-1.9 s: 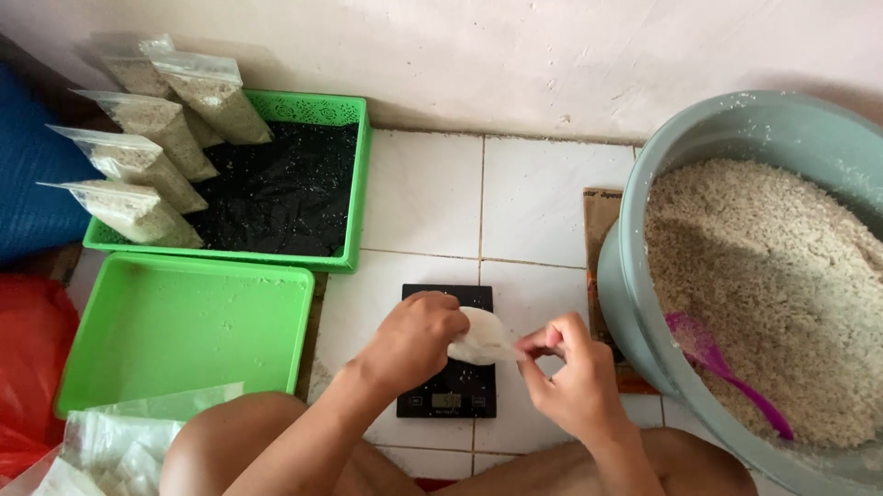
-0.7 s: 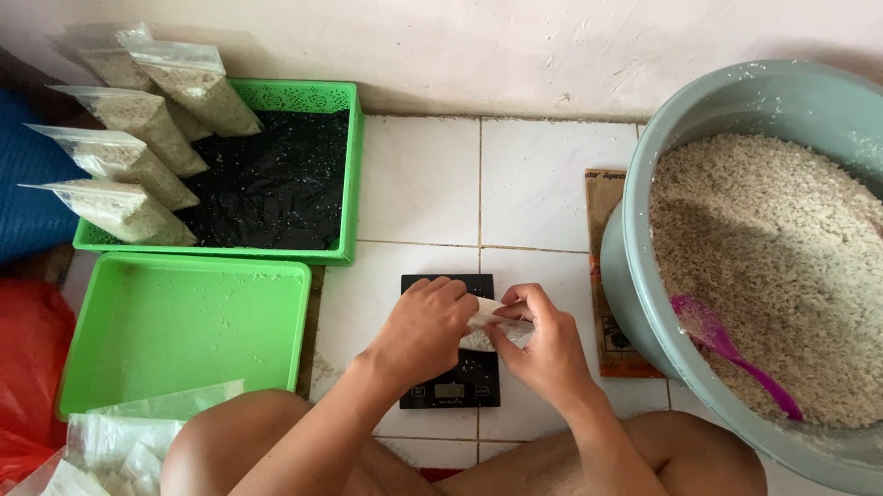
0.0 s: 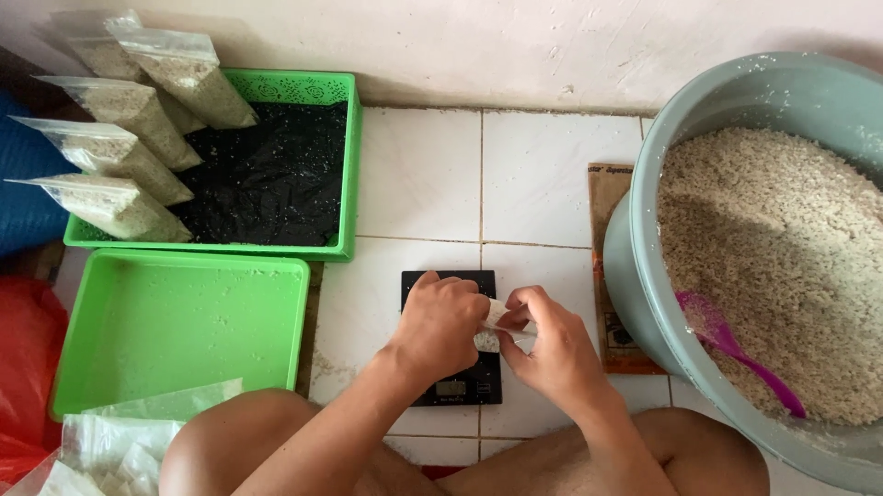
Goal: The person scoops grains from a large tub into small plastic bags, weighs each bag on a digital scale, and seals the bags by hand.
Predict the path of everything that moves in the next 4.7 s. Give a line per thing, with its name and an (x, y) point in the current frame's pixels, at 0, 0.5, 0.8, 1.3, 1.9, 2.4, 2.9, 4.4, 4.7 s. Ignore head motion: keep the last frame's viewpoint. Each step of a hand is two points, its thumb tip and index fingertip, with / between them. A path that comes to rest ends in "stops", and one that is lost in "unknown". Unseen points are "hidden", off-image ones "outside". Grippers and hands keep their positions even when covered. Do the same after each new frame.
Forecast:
clear zip bag of grains: (487, 328) (488, 325) (487, 326) (490, 318) (494, 317) (497, 322) (499, 322) (506, 316) (506, 315)
left hand: (458, 325)/(466, 330) (462, 317)/(478, 313) (468, 319)/(476, 316) (480, 318)/(479, 319) (456, 312)/(473, 311) (465, 308)/(483, 312) (468, 313)/(497, 286) (477, 308)/(513, 282) (488, 307)/(512, 289)
right hand: (504, 343)/(512, 308) (508, 323)/(517, 342) (499, 330)/(518, 316) (495, 319)/(516, 319) (525, 323)/(535, 315) (513, 325)/(523, 308) (507, 317)/(521, 307) (518, 313)/(535, 305) (513, 315)/(539, 305)

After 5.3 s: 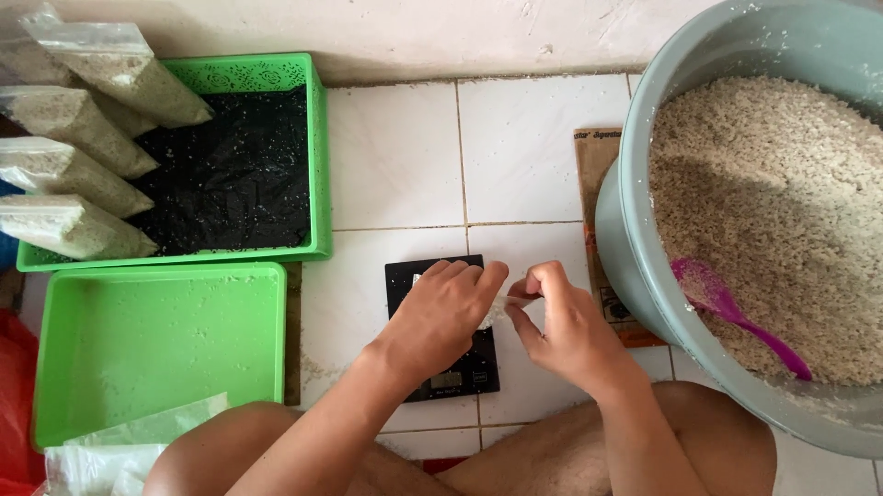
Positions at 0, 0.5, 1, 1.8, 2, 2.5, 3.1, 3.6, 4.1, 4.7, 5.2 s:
clear zip bag of grains: (491, 307) (467, 303) (468, 301) (465, 296) (464, 298) (464, 311) (463, 316) (449, 332) (527, 343) (681, 307) (681, 294)
left hand: (461, 295)/(495, 274) (412, 287)/(464, 259) (424, 288)/(459, 268) (439, 282)/(438, 237) (455, 285)/(419, 256) (469, 295)/(435, 285) (455, 306)/(442, 292) (431, 321)/(435, 338) (495, 381)/(454, 279) (555, 322)/(654, 231) (590, 315)/(689, 224)
right hand: (516, 304)/(531, 296) (505, 311)/(518, 296) (484, 303)/(491, 288) (502, 299)/(497, 298) (505, 309)/(488, 306) (480, 334)/(479, 309) (481, 331)/(476, 305) (454, 326)/(453, 321) (557, 332)/(545, 338) (765, 335)/(771, 271) (748, 267)/(760, 219)

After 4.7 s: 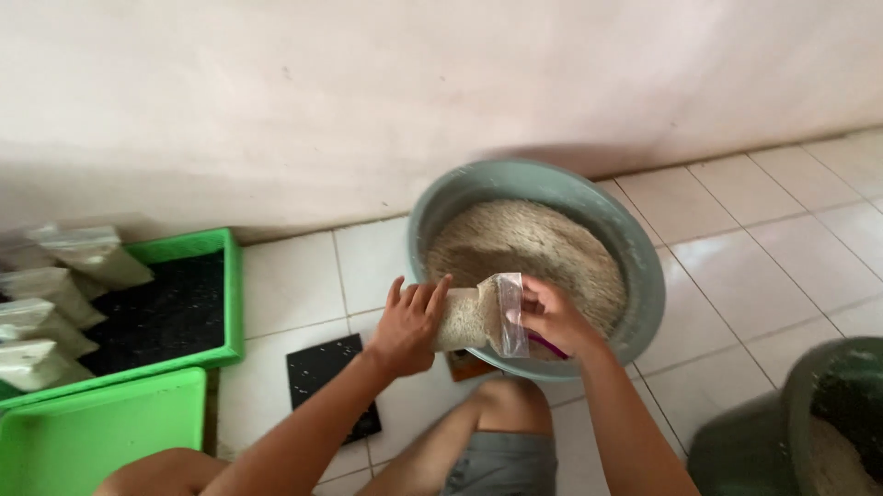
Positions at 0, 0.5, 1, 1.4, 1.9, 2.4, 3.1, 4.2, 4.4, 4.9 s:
clear zip bag of grains: (475, 316) (493, 317) (492, 315) (490, 316) (492, 311) (494, 306) (495, 305) (563, 275) (581, 285) (586, 292)
left hand: (420, 349)/(445, 276) (445, 343)/(479, 275) (445, 337)/(479, 274) (445, 338)/(481, 276) (446, 335)/(476, 268) (451, 335)/(476, 267) (453, 337)/(476, 266) (583, 258)/(545, 233) (554, 264)/(536, 255) (557, 262)/(539, 236)
right hand: (512, 317)/(506, 285) (522, 294)/(523, 267) (521, 290)/(514, 283) (522, 291)/(516, 282) (525, 287)/(518, 279) (534, 284)/(538, 287) (519, 284)/(516, 293) (593, 278)/(567, 273) (629, 290)/(616, 287) (636, 308)/(620, 294)

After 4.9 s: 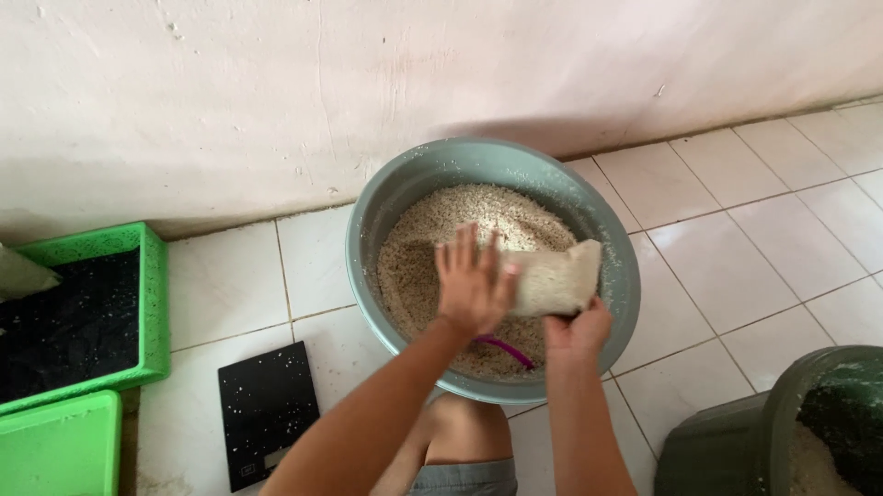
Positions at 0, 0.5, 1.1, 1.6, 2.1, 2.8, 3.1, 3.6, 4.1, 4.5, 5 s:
clear zip bag of grains: (549, 281) (522, 297) (536, 299) (458, 276) (458, 273) (455, 268) (453, 270) (456, 265) (472, 281) (462, 283) (453, 276)
left hand: (515, 262)/(495, 228) (443, 211)/(454, 230) (422, 226)/(448, 222) (462, 280)/(485, 278) (450, 265)/(485, 262) (437, 257)/(467, 256) (438, 256)/(466, 254) (477, 262)/(481, 268) (474, 263)/(497, 274) (479, 265)/(468, 287) (470, 260)/(456, 277)
right hand: (601, 300)/(585, 283) (579, 301)/(563, 284) (609, 306)/(593, 289) (470, 253)/(481, 227) (531, 273)/(540, 234) (504, 311)/(512, 302) (481, 316)/(497, 291) (491, 285)/(489, 263) (499, 318)/(509, 291) (513, 326)/(516, 312) (518, 330)/(515, 320)

